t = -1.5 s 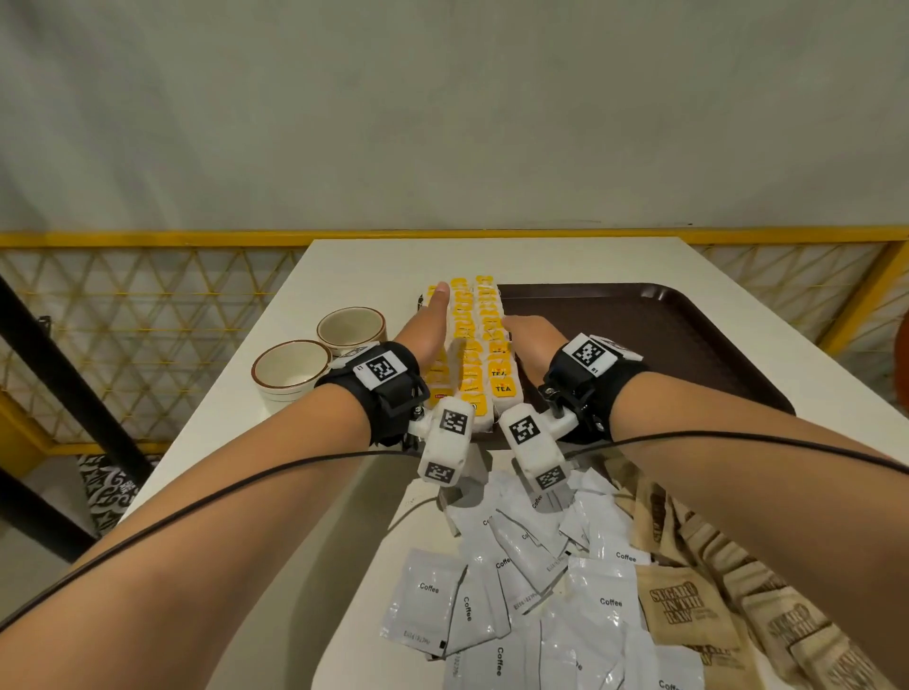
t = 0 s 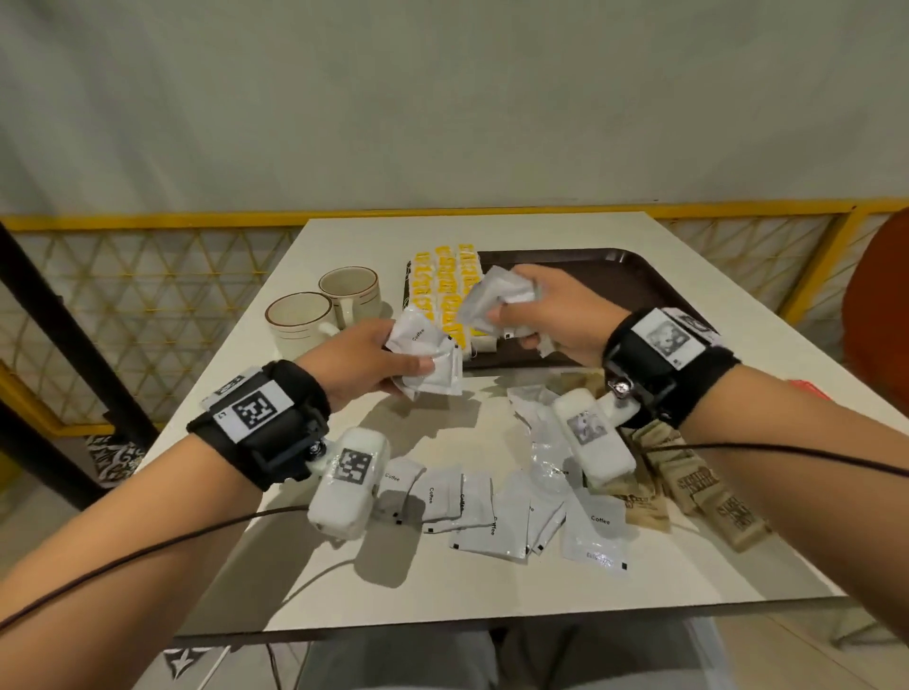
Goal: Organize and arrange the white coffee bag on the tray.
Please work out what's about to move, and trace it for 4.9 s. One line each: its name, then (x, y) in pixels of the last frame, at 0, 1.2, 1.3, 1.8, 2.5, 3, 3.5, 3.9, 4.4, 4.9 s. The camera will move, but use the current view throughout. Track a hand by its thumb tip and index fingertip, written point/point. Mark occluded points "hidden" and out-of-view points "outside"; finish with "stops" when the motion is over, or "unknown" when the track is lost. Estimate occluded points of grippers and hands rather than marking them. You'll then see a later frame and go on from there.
tea bag with yellow tag: hidden (406, 360) (439, 347) (490, 340) (483, 346) (485, 339) stops
stack of white coffee sachets: (425, 353) hidden hidden hidden hidden hidden hidden hidden (395, 455) (430, 331)
bunch of white coffee sachets: (496, 300) (487, 414) (488, 414) (497, 403) (496, 402) (511, 381) (497, 390) (505, 384) (503, 407) (540, 321)
left hand: (430, 366)/(431, 353) (411, 356)/(412, 353) (442, 339)/(435, 332) (495, 328)/(494, 326) (493, 332)/(486, 329) (443, 354)/(450, 359) (471, 326)/(477, 336) (475, 326)/(490, 335) (392, 501)/(438, 412) (439, 330)/(430, 323)
right hand: (489, 316)/(493, 302) (482, 431)/(487, 416) (482, 433)/(487, 419) (482, 434)/(475, 415) (480, 427)/(483, 411) (503, 393)/(507, 382) (489, 400)/(493, 390) (493, 389)/(491, 376) (485, 407)/(481, 388) (524, 315)/(519, 322)

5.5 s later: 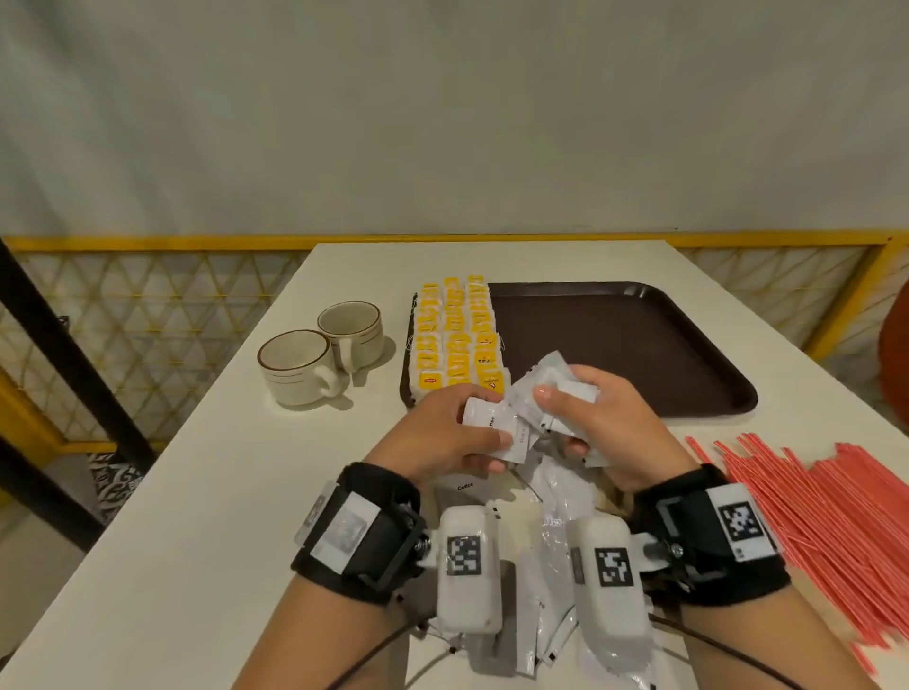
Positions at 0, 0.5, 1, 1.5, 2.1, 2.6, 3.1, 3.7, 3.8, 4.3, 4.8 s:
stack of white coffee sachets: (496, 428) (478, 391) (463, 374) (481, 406) (455, 371) (437, 371) (473, 401) (494, 409) (493, 410) (492, 425) (493, 428)
bunch of white coffee sachets: (555, 397) (573, 380) (544, 388) (562, 365) (540, 395) (535, 388) (544, 404) (549, 409) (545, 411) (541, 416) (547, 409)
left hand: (510, 436)/(505, 407) (469, 397)/(463, 385) (456, 365)/(455, 364) (483, 360)/(500, 376) (479, 374)/(467, 373) (463, 387)/(475, 355) (501, 388)/(511, 381) (505, 376)/(523, 383) (494, 363)/(522, 381) (494, 368)/(540, 404) (504, 382)/(540, 403)
right hand: (537, 384)/(529, 391) (569, 367)/(563, 364) (546, 375)/(533, 371) (564, 359)/(559, 354) (530, 383)/(526, 379) (532, 382)/(522, 376) (526, 391)/(522, 382) (520, 396)/(524, 383) (520, 398)/(521, 386) (521, 399)/(523, 402) (523, 396)/(522, 393)

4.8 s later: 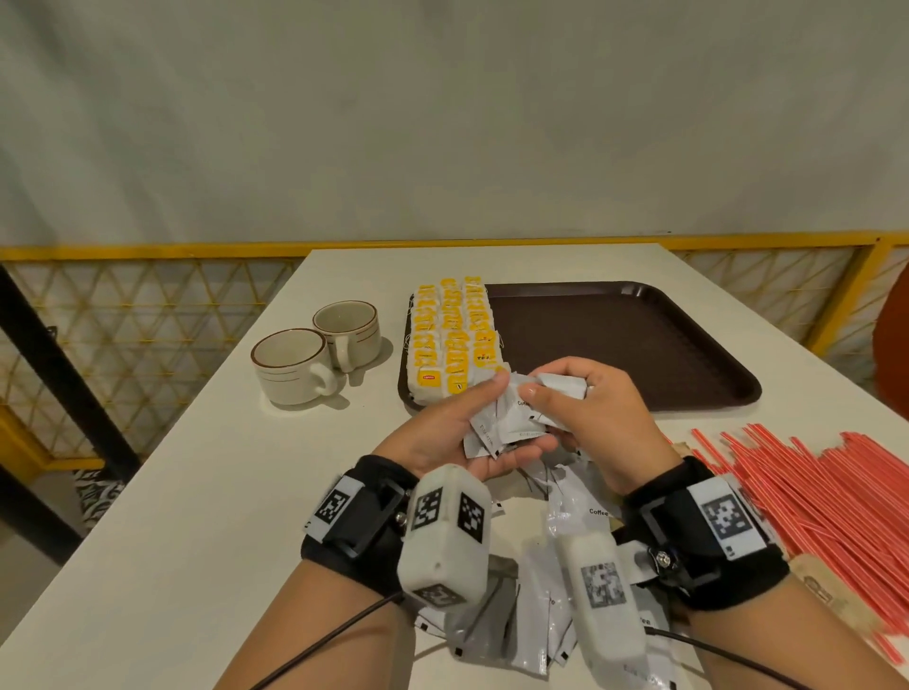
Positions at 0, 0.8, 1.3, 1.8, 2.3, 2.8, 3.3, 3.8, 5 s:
stack of white coffee sachets: (496, 420) (498, 409) (493, 401) (448, 387) (452, 386) (484, 401) (471, 398) (471, 394) (512, 408)
bunch of white coffee sachets: (551, 398) (555, 404) (553, 453) hidden hidden hidden hidden hidden hidden
white coffee sachet: hidden hidden hidden (548, 541) (546, 536) (537, 445) (509, 376) hidden hidden
left hand: (506, 370)/(543, 393) (512, 358)/(533, 391) (527, 379)/(537, 398) (470, 360)/(479, 350) (475, 342)/(495, 367) (537, 400)/(533, 402) (499, 357)/(519, 375) (502, 375)/(509, 366) (498, 339)/(546, 382)
right hand: (526, 386)/(525, 383) (518, 388)/(519, 396) (534, 375)/(520, 382) (518, 459)/(505, 433) (542, 550)/(517, 495) (528, 440)/(523, 416) (516, 374)/(509, 367) (572, 392)/(543, 326) (477, 458)/(477, 340)

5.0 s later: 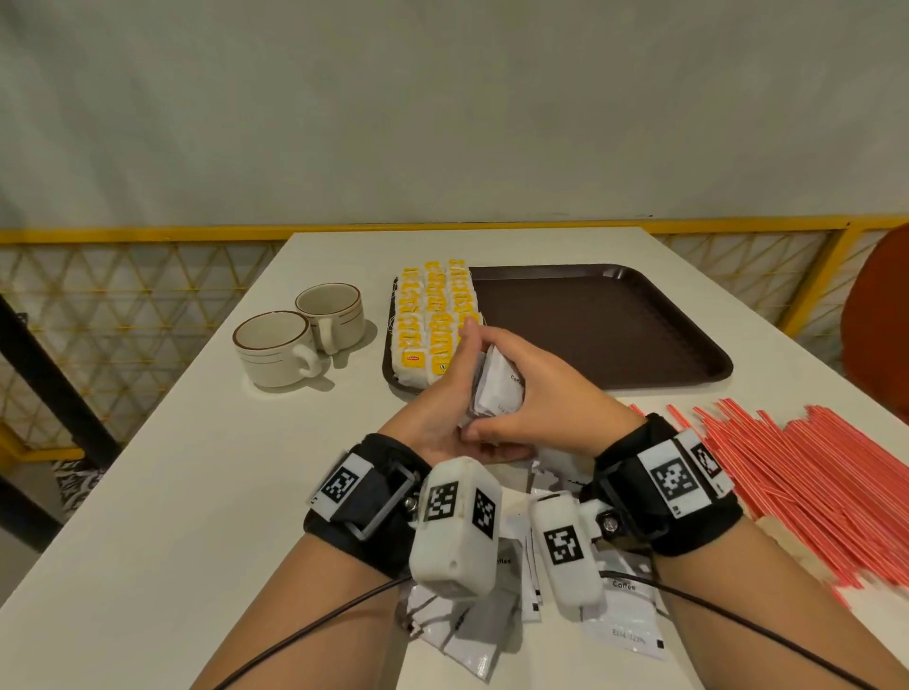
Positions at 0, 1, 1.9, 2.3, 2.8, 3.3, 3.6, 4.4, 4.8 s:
stack of white coffee sachets: (494, 386) (474, 365) (488, 368) (400, 278) (469, 209) (481, 226) (474, 238) stops
white coffee sachet: hidden hidden (488, 368) (518, 206) (506, 198) (500, 212) (495, 228) (487, 229) (487, 231)
left hand: (480, 317)/(528, 360) (519, 363)/(521, 352) (539, 397)/(537, 380) (441, 259)/(442, 274) (481, 229)/(481, 233) (483, 245)/(474, 245) (476, 252)/(460, 253) stops
right hand: (460, 434)/(460, 320) (475, 414)/(434, 344) (516, 388)/(502, 371) (535, 277)/(538, 258) (510, 256)/(507, 247) (506, 259)/(505, 249) (503, 273)/(506, 266) stops

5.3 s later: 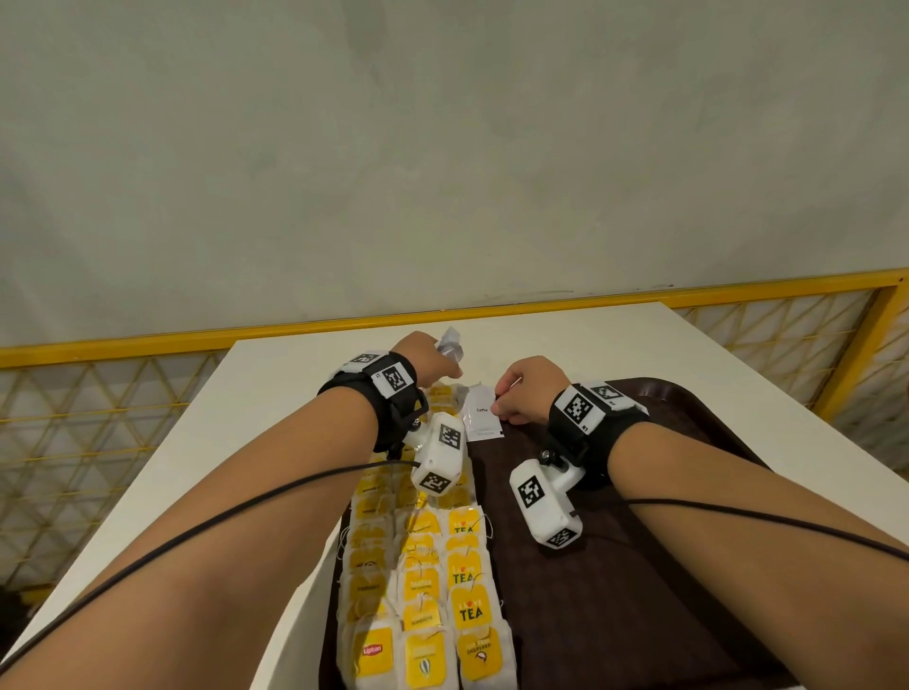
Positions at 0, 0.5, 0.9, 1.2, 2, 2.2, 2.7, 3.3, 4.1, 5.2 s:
stack of white coffee sachets: (449, 344) (460, 336) (463, 339) (456, 328) (473, 366) (474, 368) (456, 356) (475, 339) (499, 450) (497, 459)
white coffee sachet: hidden hidden (477, 348) (502, 387) (489, 435) (488, 434) (487, 433) (489, 437) hidden hidden
left hand: (462, 372)/(440, 373) (479, 298)/(487, 339) (460, 285)/(498, 335) (476, 349)/(473, 354) (469, 380)/(453, 384) (466, 385)/(456, 388) (459, 370)/(439, 379) (499, 314)/(517, 316) (483, 416)/(486, 414) (481, 427)/(476, 420)
right hand: (494, 411)/(497, 400) (473, 352)/(484, 346) (476, 348)/(483, 347) (506, 384)/(517, 382) (497, 434)/(508, 420) (491, 431)/(502, 418) (495, 428)/(501, 414) (486, 347)/(481, 337) (506, 448)/(521, 451) (497, 455)/(506, 437)

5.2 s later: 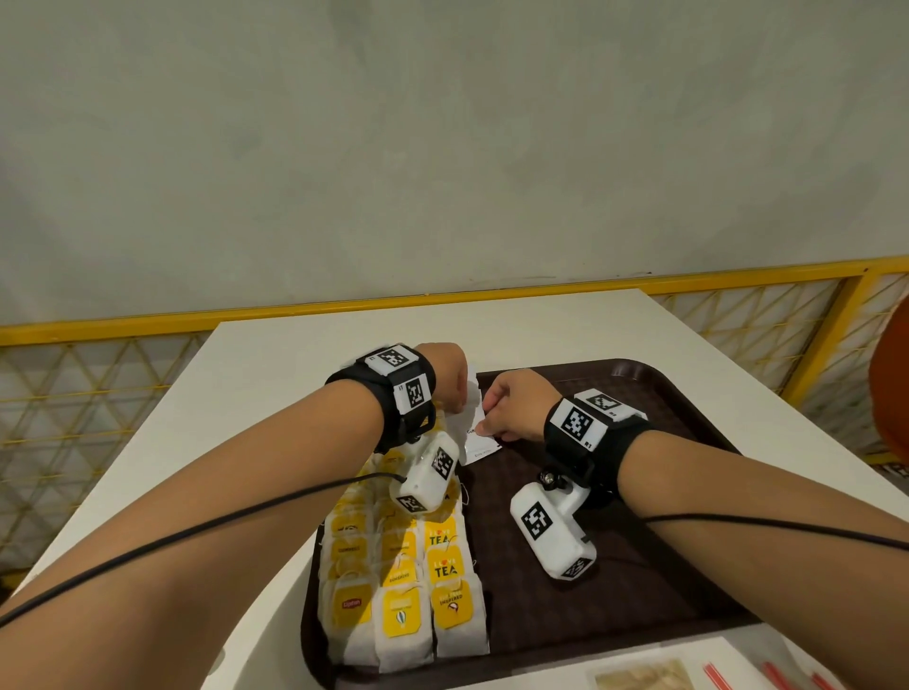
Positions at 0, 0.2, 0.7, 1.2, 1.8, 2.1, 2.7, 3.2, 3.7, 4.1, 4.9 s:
left hand: (461, 404)/(456, 398) (461, 406)/(449, 399) (459, 400)/(450, 395) (425, 360)/(429, 354) (412, 358)/(425, 356) (436, 350)/(439, 349) (449, 359)/(449, 362) (442, 349)/(442, 352) (417, 338)/(435, 347) (438, 328)/(457, 327) outside
right hand: (475, 430)/(484, 413) (474, 430)/(483, 415) (482, 428)/(491, 411) (481, 415)/(483, 397) (490, 395)/(481, 379) (470, 434)/(481, 398) (473, 450)/(475, 407) (474, 441)/(476, 397) (472, 428)/(477, 393) (473, 447)/(461, 413) outside/(478, 679)

